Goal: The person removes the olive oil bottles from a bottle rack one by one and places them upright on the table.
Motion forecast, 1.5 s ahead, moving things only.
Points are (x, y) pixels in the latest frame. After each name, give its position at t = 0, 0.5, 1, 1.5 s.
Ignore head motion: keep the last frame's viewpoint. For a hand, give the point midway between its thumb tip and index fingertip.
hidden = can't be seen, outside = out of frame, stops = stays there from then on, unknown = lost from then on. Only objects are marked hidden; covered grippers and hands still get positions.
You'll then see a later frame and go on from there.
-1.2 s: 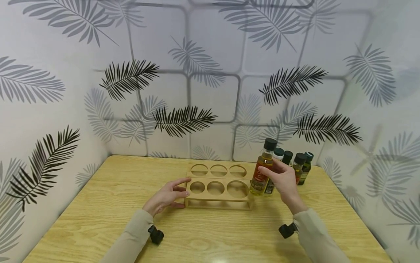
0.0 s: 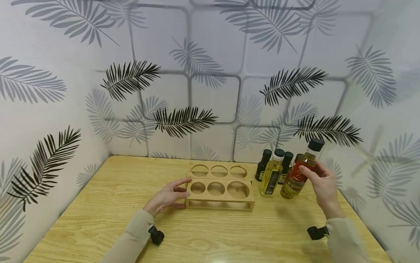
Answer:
olive oil bottle with red label and black cap: (301, 170) (316, 172) (314, 178) (313, 180)
right hand: (297, 159) (309, 163) (310, 169) (310, 171)

